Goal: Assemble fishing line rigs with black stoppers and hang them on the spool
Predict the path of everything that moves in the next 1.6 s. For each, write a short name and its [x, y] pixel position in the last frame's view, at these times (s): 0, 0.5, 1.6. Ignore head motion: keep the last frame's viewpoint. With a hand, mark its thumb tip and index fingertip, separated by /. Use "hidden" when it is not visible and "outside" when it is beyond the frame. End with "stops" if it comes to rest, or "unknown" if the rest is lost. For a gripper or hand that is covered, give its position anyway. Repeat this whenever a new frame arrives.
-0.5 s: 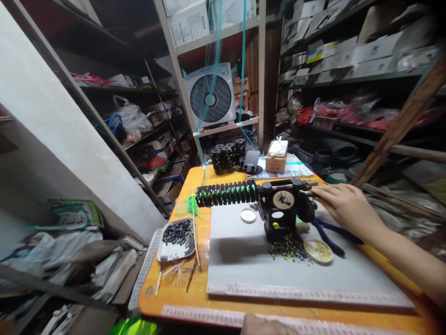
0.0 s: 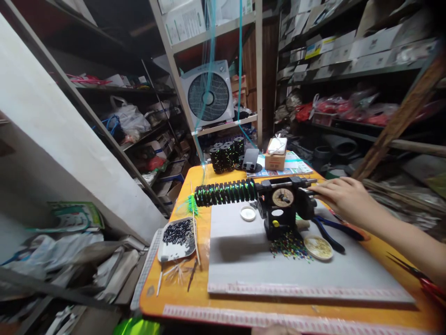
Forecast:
right hand: [313, 196]/[312, 188] [322, 214]/[315, 211] [247, 234]/[251, 247]

